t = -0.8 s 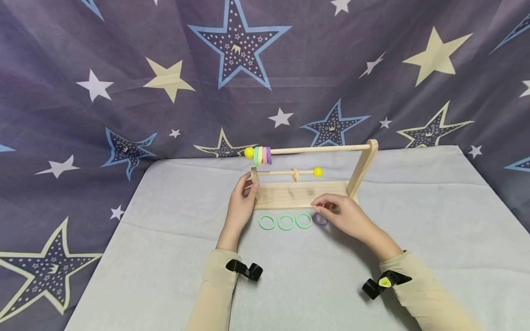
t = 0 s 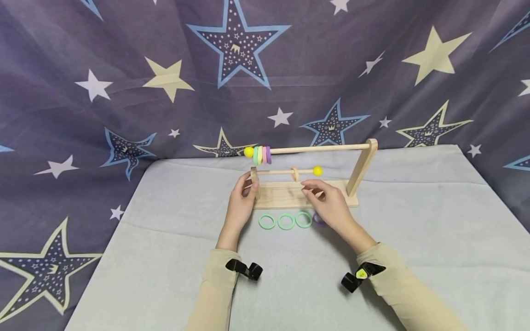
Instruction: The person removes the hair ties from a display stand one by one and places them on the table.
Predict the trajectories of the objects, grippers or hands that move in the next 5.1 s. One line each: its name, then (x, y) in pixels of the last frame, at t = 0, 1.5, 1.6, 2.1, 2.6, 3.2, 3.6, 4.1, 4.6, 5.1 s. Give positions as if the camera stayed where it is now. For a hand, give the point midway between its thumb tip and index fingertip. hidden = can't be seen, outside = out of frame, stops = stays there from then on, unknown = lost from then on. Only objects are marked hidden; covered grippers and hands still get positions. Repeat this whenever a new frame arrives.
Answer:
peach hair tie: (295, 174) (297, 176) (298, 175) (305, 175) (313, 174) (317, 174) (324, 173) (329, 173) (332, 184) (332, 195)
right hand: (297, 188) (290, 182) (291, 181) (299, 181) (305, 181) (312, 180) (316, 179) (321, 179) (325, 191) (329, 202)

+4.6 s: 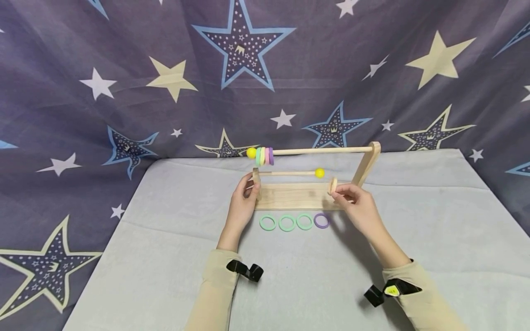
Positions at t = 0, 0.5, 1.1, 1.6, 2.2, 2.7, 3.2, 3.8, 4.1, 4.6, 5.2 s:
peach hair tie: (334, 186) (334, 197) (338, 210) (342, 215) (340, 218) stops
right hand: (327, 193) (331, 204) (336, 216) (341, 219) (339, 222) (337, 224) (340, 221) (351, 205) (361, 190) (367, 176) (358, 170)

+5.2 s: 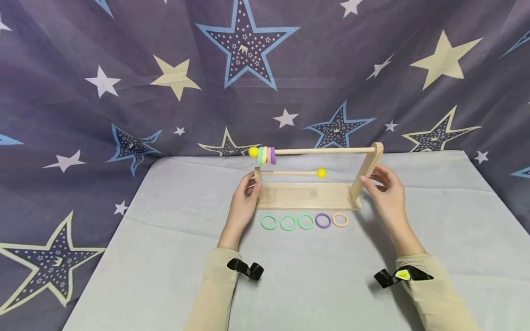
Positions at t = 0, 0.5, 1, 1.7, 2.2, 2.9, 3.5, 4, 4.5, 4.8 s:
left hand: (253, 175) (253, 175) (253, 176) (243, 166) (246, 164) (252, 165) (254, 162) (256, 163) (252, 161) (248, 159)

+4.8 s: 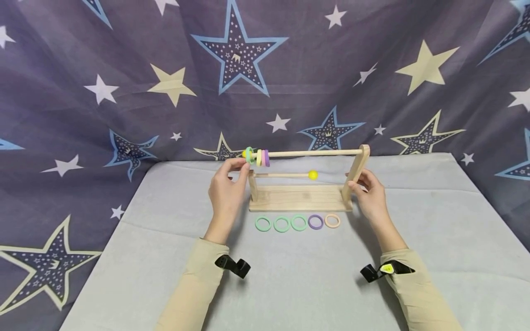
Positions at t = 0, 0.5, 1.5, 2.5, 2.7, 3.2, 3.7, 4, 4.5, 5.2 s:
mint green hair tie: (248, 155) (241, 158) (256, 183) (304, 214) (314, 219) (331, 226) (337, 234) stops
left hand: (242, 162) (236, 164) (251, 190) (294, 219) (302, 223) (320, 231) (325, 236) (324, 236) (325, 235) (318, 214)

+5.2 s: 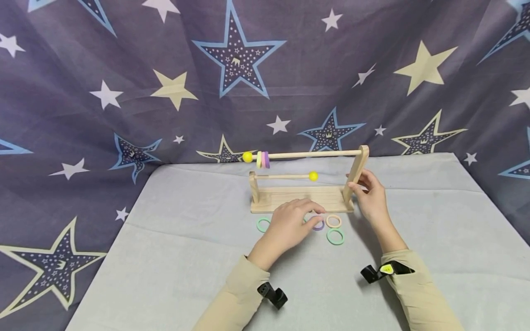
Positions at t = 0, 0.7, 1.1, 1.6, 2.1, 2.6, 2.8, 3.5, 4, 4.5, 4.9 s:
pale yellow hair tie: (259, 160) (259, 160) (259, 160) (259, 160) (259, 160) (258, 159) (258, 159) (244, 156) (241, 160) (246, 167) (260, 179)
left hand: (318, 214) (279, 183) (260, 176) (249, 169) (254, 167) (254, 165) (252, 165) (241, 164) (239, 166) (244, 173) (258, 187)

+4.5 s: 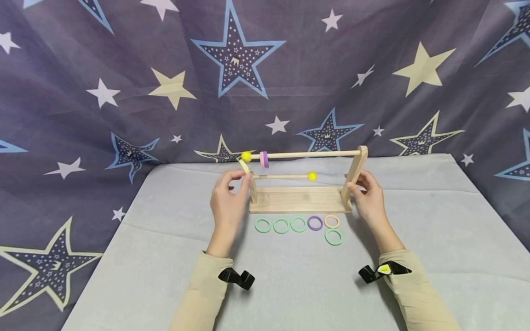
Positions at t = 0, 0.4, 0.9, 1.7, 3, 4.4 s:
pale yellow hair tie: (245, 167) (259, 179) (280, 194) (306, 219) (318, 237) (316, 238)
left hand: (243, 174) (257, 188) (274, 202) (298, 223) (310, 242) (298, 215)

